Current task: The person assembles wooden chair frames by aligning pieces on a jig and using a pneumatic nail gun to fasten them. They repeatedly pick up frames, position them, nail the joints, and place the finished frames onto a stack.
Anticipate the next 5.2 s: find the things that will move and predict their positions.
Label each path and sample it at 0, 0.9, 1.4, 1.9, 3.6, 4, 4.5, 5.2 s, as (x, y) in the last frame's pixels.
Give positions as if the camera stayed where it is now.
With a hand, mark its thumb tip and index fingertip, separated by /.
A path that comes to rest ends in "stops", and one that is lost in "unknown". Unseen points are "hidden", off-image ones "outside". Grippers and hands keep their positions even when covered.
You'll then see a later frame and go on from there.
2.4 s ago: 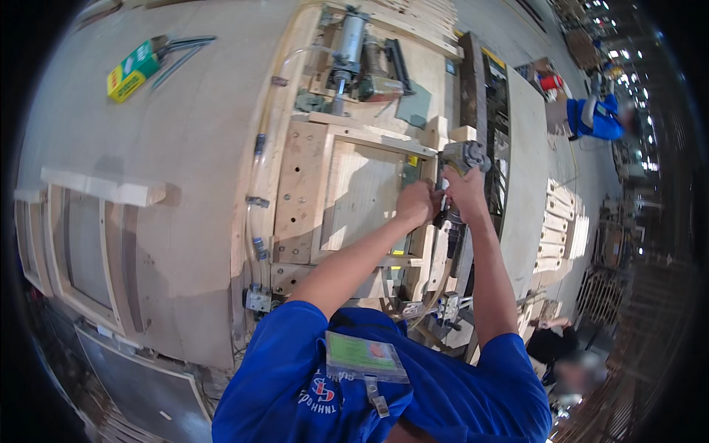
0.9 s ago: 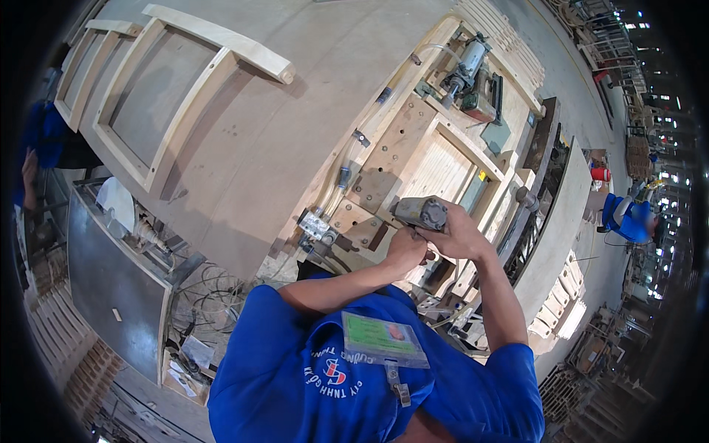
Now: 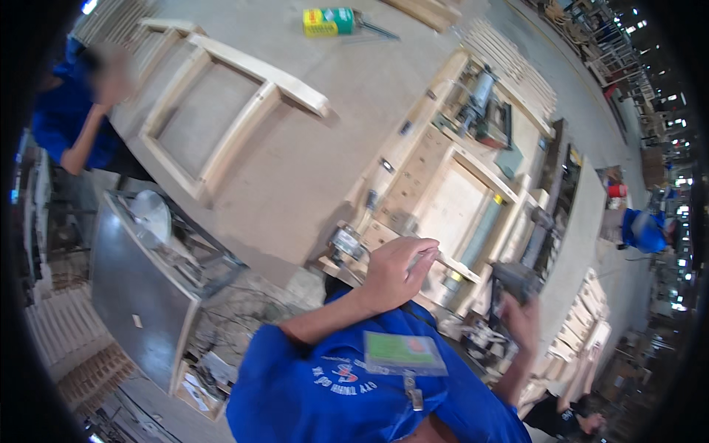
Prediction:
pneumatic nail gun: (512, 290) (547, 329) stops
wooden chair frame: (465, 219) (462, 217) (463, 215) (461, 229) (210, 99) (203, 94) (191, 99) (182, 105)
left hand: (430, 254)/(433, 245) (442, 272)/(445, 256) (443, 263)/(447, 250) (460, 267)/(464, 251) (270, 108)/(252, 98) (265, 105)/(249, 96) (262, 105)/(251, 96) (260, 108)/(255, 100)
right hand: (505, 298)/(506, 291) (498, 313)/(505, 300) (484, 331)/(484, 324) (519, 332)/(520, 318) (504, 303)/(499, 295) (466, 287)/(461, 279) (387, 290)/(388, 282) (355, 307)/(358, 282)

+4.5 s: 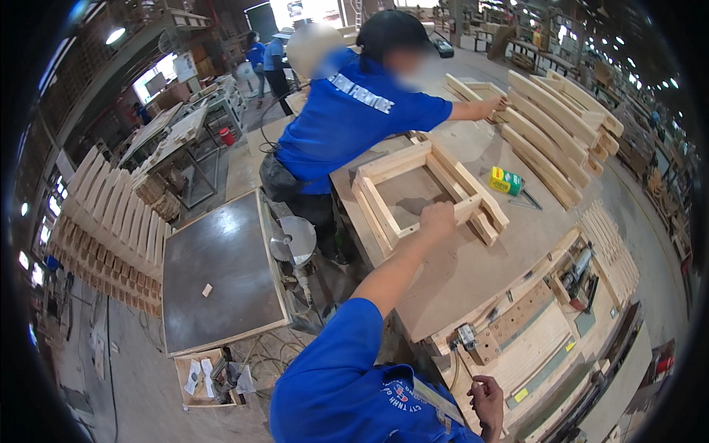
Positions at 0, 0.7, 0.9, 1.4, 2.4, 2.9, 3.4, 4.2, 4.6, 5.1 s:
wooden chair frame: (421, 190) (417, 190) (416, 189) (420, 191) (427, 189) (446, 180) hidden hidden (456, 203) (456, 203)
left hand: (454, 222)/(448, 212) (453, 223)/(450, 217) (454, 222)/(447, 216) (453, 223)/(449, 216) (454, 221)/(445, 216) (452, 215)/(441, 196) (497, 235)/(489, 206) (550, 386)/(556, 377) (536, 430)/(539, 428) outside/(543, 442)
right hand: (473, 382)/(474, 379) (442, 388)/(451, 373) (441, 387)/(450, 368) (433, 383)/(438, 360) (432, 383)/(426, 382) (433, 373)/(427, 379) outside outside unknown

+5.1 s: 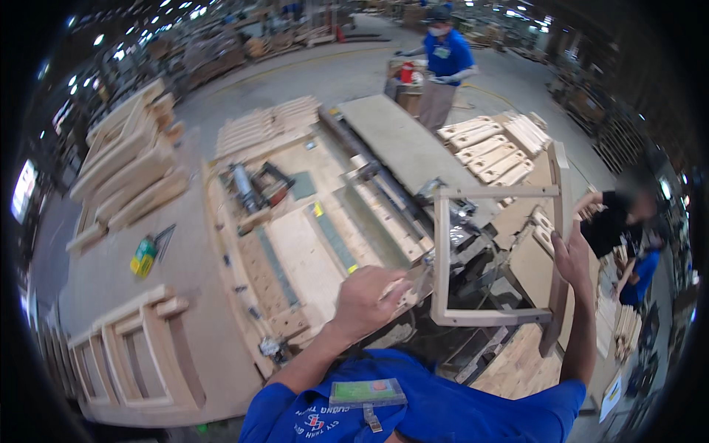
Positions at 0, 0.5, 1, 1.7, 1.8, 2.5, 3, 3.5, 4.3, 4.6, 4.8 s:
wooden chair frame: (501, 253) (341, 228) (313, 247) (310, 246) (309, 243) (311, 248) stops
long-handled metal hammer: (385, 194) (385, 194) (385, 194) (385, 194) (385, 194) (385, 194) (368, 195) (477, 153) (395, 104) (320, 170) (303, 104)
left hand: (405, 285)/(403, 274) (362, 285)/(354, 276) (332, 289)/(323, 286) (303, 311)/(293, 300) (300, 309)/(291, 298) (336, 264)/(332, 265) stops
right hand: (556, 234)/(565, 225) (383, 192)/(397, 179) (341, 222)/(351, 210) (343, 292)/(339, 276) (344, 292)/(338, 274) (417, 242)/(419, 220) (374, 210)/(376, 201) (473, 148)/(448, 154) (380, 121)/(363, 135) (327, 178)/(330, 198) (305, 123)/(297, 151)

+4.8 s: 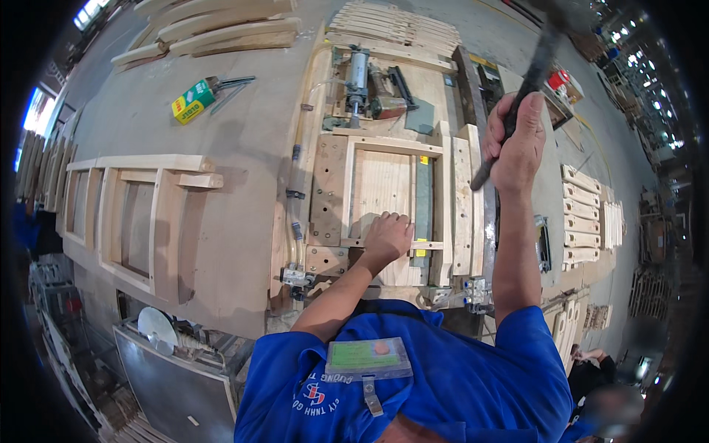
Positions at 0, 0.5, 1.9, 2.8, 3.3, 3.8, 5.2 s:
pneumatic nail gun: (542, 244) (542, 244) (532, 239) (466, 267) (462, 269) (479, 188) (386, 139)
long-handled metal hammer: (534, 75) (408, 128) (488, 188) stops
left hand: (412, 226)/(405, 225) (412, 229)/(404, 226) (446, 250)/(441, 246) (456, 281)/(445, 291) (451, 286)/(442, 292) (460, 214)/(451, 222) (399, 153)/(396, 161)
right hand: (528, 101)/(492, 116) (419, 155)/(416, 178) (531, 250)/(543, 238) (455, 266)/(456, 270) (449, 271)/(455, 265) (464, 189)/(467, 192) (381, 149)/(384, 137)

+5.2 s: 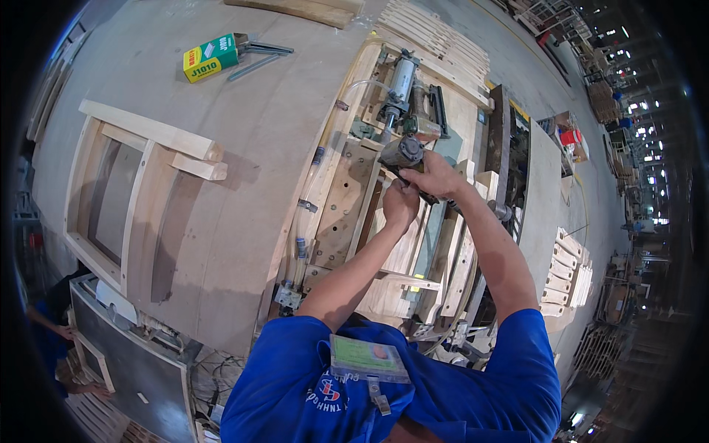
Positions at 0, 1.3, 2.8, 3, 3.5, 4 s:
pneumatic nail gun: (408, 162) (387, 245) (524, 292) stops
wooden chair frame: (412, 227) (412, 227) (415, 227) (413, 224) (409, 219) (441, 252)
left hand: (417, 179)/(409, 184) (399, 265)/(406, 268) (391, 278)/(389, 260) (391, 281)/(389, 265) (395, 280)/(392, 265) (448, 290)/(450, 269)
right hand: (404, 175)/(409, 160) (382, 277)/(369, 257) (461, 320)/(455, 315) (451, 335)/(444, 331) (471, 314)/(468, 307) (541, 302)/(539, 294)

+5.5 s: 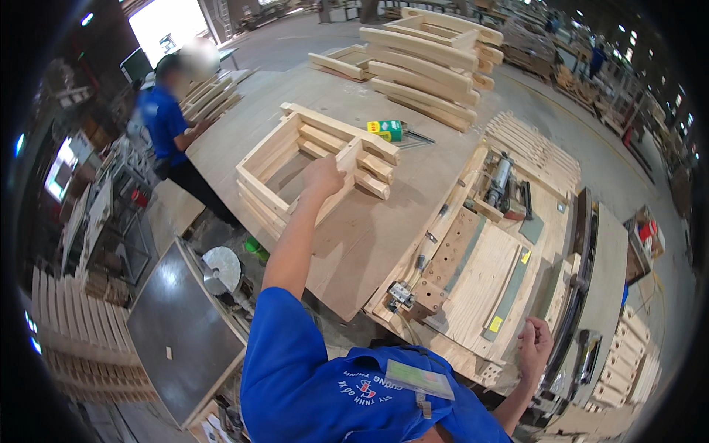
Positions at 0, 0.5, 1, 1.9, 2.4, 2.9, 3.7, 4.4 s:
wooden chair frame: (307, 161) (315, 160) (304, 157) (386, 167) hidden hidden hidden hidden
left hand: (345, 175)/(331, 167) (343, 174)/(329, 167) (350, 174)/(336, 166) (405, 244)/(399, 239) (420, 253)/(410, 240) (459, 304)/(448, 288) (506, 366)/(502, 362) (488, 368)/(486, 364)
right hand: (530, 326)/(527, 323) (460, 349)/(464, 341) (451, 356)/(458, 345) (426, 357)/(433, 353) (431, 370)/(441, 364) (436, 408)/(444, 402) (433, 431)/(440, 428) outside/(460, 441)

